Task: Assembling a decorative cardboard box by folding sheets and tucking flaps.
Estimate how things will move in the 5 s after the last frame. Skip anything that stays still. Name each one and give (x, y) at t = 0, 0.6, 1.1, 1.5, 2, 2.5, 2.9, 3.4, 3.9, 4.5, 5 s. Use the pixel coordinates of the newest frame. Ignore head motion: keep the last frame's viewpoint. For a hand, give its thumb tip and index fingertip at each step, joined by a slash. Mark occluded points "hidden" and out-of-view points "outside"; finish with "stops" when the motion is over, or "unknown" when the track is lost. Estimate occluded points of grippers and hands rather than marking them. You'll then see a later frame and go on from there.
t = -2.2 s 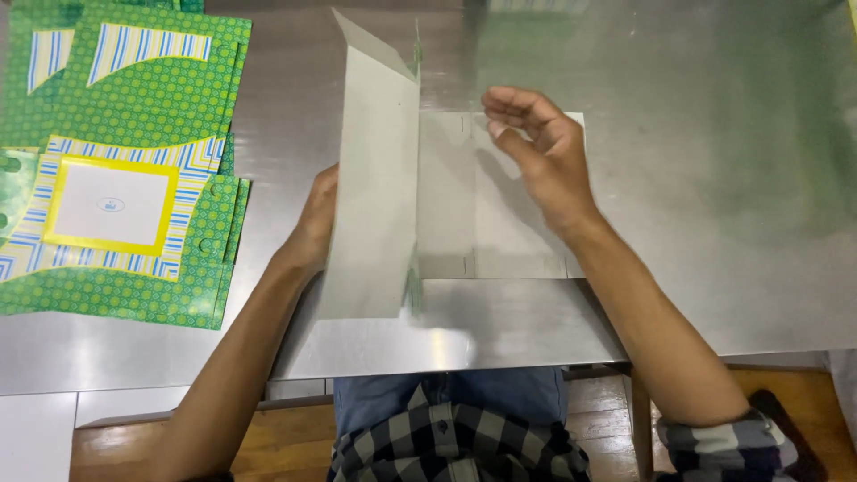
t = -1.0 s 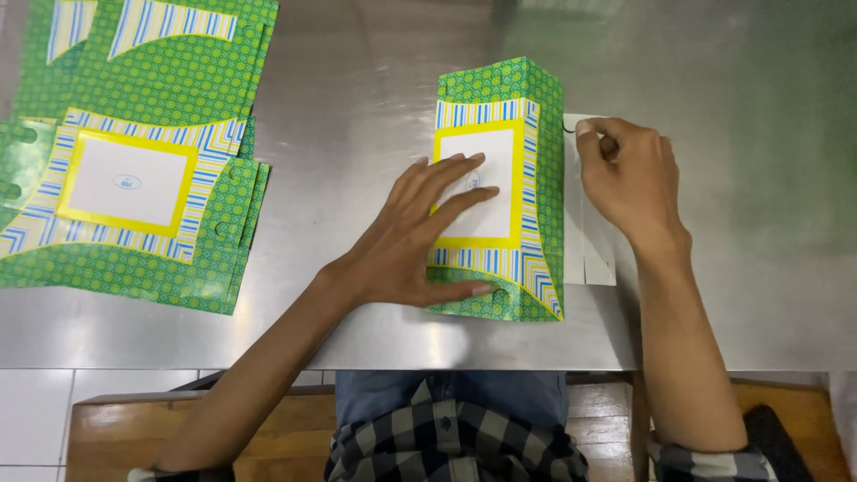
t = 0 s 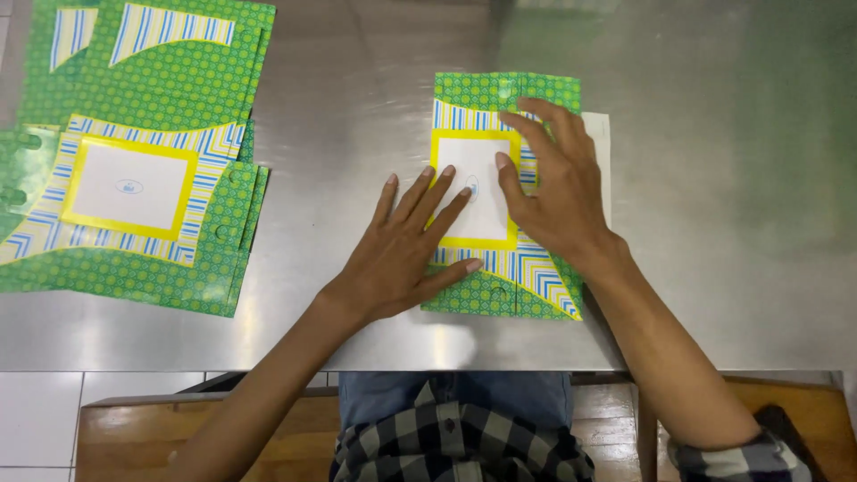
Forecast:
left hand: (479, 266)/(469, 192) (436, 123)/(396, 54) (430, 199)/(409, 126) (427, 226)/(394, 151) (425, 143)/(396, 62) (425, 175)/(410, 100) (430, 246)/(425, 166) (463, 175)/(470, 80) (605, 201)/(554, 101) (589, 185)/(558, 85) (519, 145)/(504, 48)
right hand: (507, 157)/(507, 113) (461, 180)/(459, 125) (461, 179)/(458, 125) (460, 180)/(458, 125) (462, 180)/(459, 126) (461, 180)/(458, 128) (460, 179)/(456, 129) (556, 121)/(551, 93) (624, 133)/(610, 131) (588, 160)/(603, 153) (542, 167)/(612, 154)

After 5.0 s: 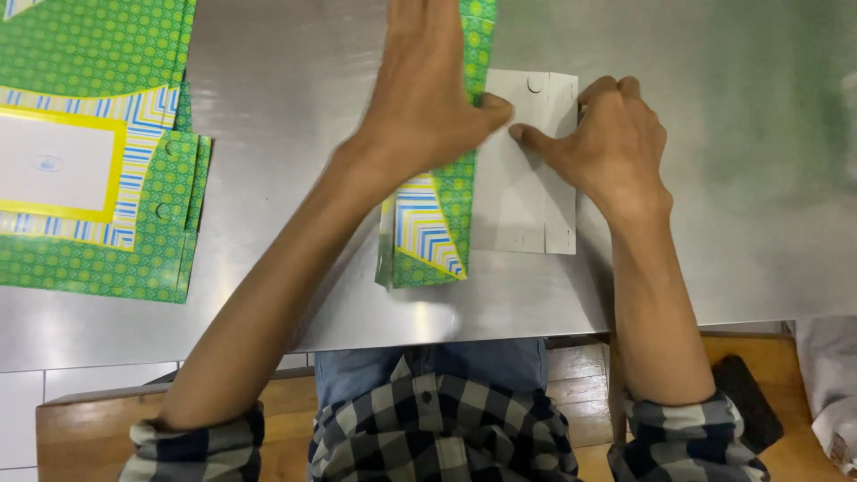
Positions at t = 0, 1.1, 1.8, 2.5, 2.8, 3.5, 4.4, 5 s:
green patterned cardboard box blank: (469, 161) (439, 159) (410, 173) (390, 178) (388, 177) (386, 177) (381, 177) (376, 180)
left hand: (486, 102)/outside (292, 136)/(267, 110) (408, 76)/(401, 15) (470, 236)/(464, 125) (470, 231)/(464, 121) (473, 237)/(462, 98) (471, 237)/(458, 91) (352, 83)/(339, 46)
right hand: (513, 128)/(584, 112) (611, 102)/(617, 58) (526, 120)/(499, 136) (481, 97)/(505, 73) (486, 179)/(523, 114) (480, 134)/(510, 80) (493, 223)/(521, 158) (459, 117)/(479, 69)

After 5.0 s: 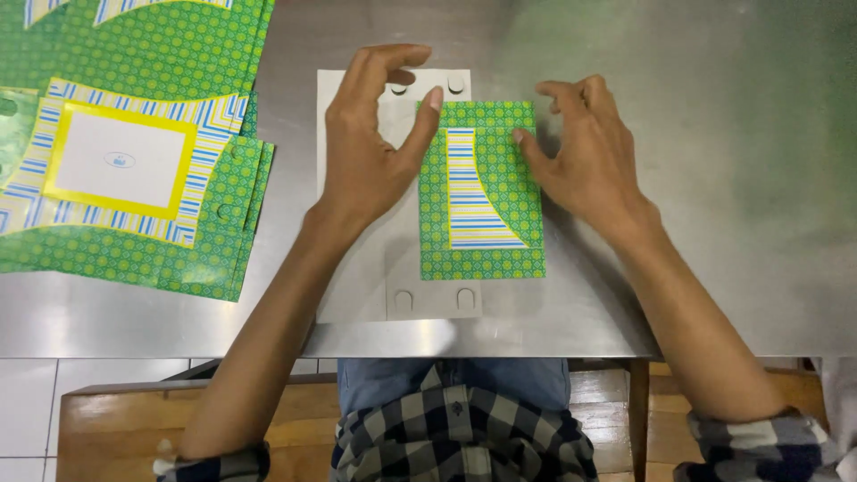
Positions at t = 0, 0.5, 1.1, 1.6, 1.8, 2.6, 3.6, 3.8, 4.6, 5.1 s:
green patterned cardboard box blank: (435, 191) (438, 193) (453, 194) (464, 187) (469, 188) (530, 146) (450, 176) (459, 176) (397, 176) (400, 181)
left hand: (434, 100)/(426, 65) (415, 284)/(374, 191) (459, 294)/(426, 206) (478, 238)/(465, 161) (491, 245)/(488, 165) (404, 275)/(455, 220) (486, 231)/(486, 166) (495, 220)/(496, 168) (491, 166)/(483, 109) (490, 164)/(477, 97)
right hand: (515, 136)/(537, 92) (425, 220)/(462, 141) (524, 205)/(491, 165) (528, 190)/(508, 126) (538, 167)/(510, 155) (677, 117)/(724, 90) (592, 163)/(586, 159) (630, 123)/(592, 142) (504, 145)/(501, 129) (497, 132)/(504, 97)

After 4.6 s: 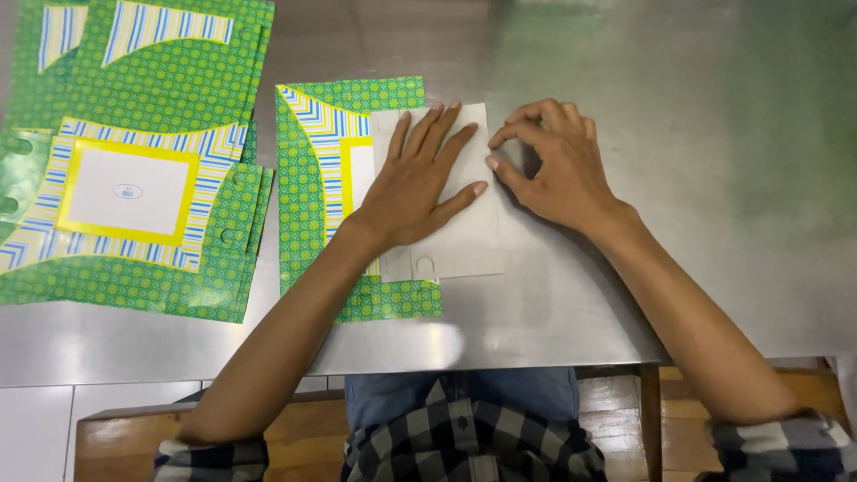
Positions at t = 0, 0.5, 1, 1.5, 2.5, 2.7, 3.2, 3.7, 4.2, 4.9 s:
green patterned cardboard box blank: (395, 198) (397, 203) (397, 204) (396, 204) (396, 205) (395, 203) (398, 209) (385, 204) (405, 201) (509, 93)
left hand: (485, 185)/(475, 131) (484, 183)/(468, 121) (472, 174)/(469, 123) (473, 173)/(468, 121) (472, 173)/(468, 123) (470, 174)/(464, 117) (400, 143)/(390, 101) (421, 207)/(368, 152) (433, 180)/(407, 90) (363, 2)/outside
right hand: (497, 165)/(494, 149) (489, 152)/(495, 118) (492, 147)/(502, 115) (489, 133)/(503, 104) (488, 133)/(500, 97) (487, 135)/(499, 98) (483, 252)/(478, 120) (482, 248)/(488, 121) (488, 216)/(499, 108) (678, 47)/(616, 56)

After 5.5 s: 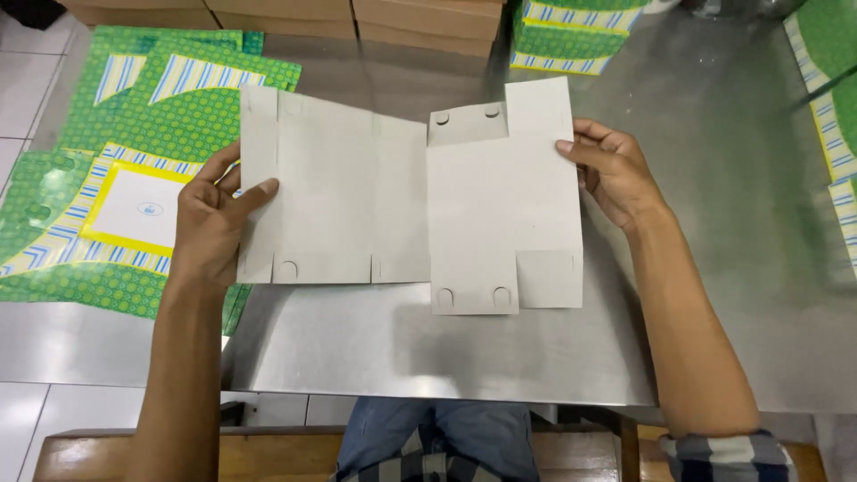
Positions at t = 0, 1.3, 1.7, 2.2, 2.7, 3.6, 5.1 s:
green patterned cardboard box blank: (426, 201) (438, 203) (438, 202) (439, 199) (430, 198) (411, 171) (415, 176)
left hand: (278, 186)/(260, 143) (505, 296)/(493, 202) (520, 316)/(525, 225) (516, 291)/(521, 220) (507, 273)/(518, 198) (470, 200)/(488, 191) (445, 200)/(494, 212)
right hand: (552, 150)/(552, 130) (566, 307)/(584, 259) (545, 323)/(577, 276) (562, 314)/(569, 261) (545, 237)/(536, 224) (505, 230)/(494, 233) (502, 233)/(494, 225)

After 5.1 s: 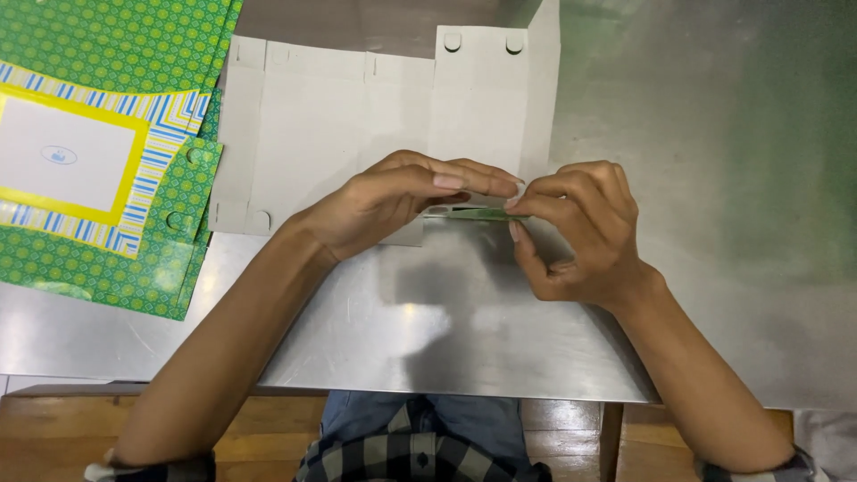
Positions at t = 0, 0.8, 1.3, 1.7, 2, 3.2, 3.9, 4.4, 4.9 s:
green patterned cardboard box blank: (408, 138) (419, 156) (435, 154) (464, 126) (491, 116) (456, 137) (460, 135) (458, 137) (470, 148)
left hand: (450, 180)/(512, 192) (387, 271)/(377, 196) (403, 227)/(408, 215) (417, 165)/(438, 148) (459, 133)/(478, 119) (474, 205)/(499, 195) (475, 206)/(494, 190) (481, 217)/(494, 210) (473, 244)/(481, 225)
right hand: (518, 217)/(510, 207) (551, 191)/(545, 188) (507, 204)/(507, 204) (535, 189)/(538, 181) (562, 178)/(569, 178) (498, 210)/(503, 231) (494, 205)/(500, 232) (494, 204)/(498, 227) (479, 233)/(498, 233)

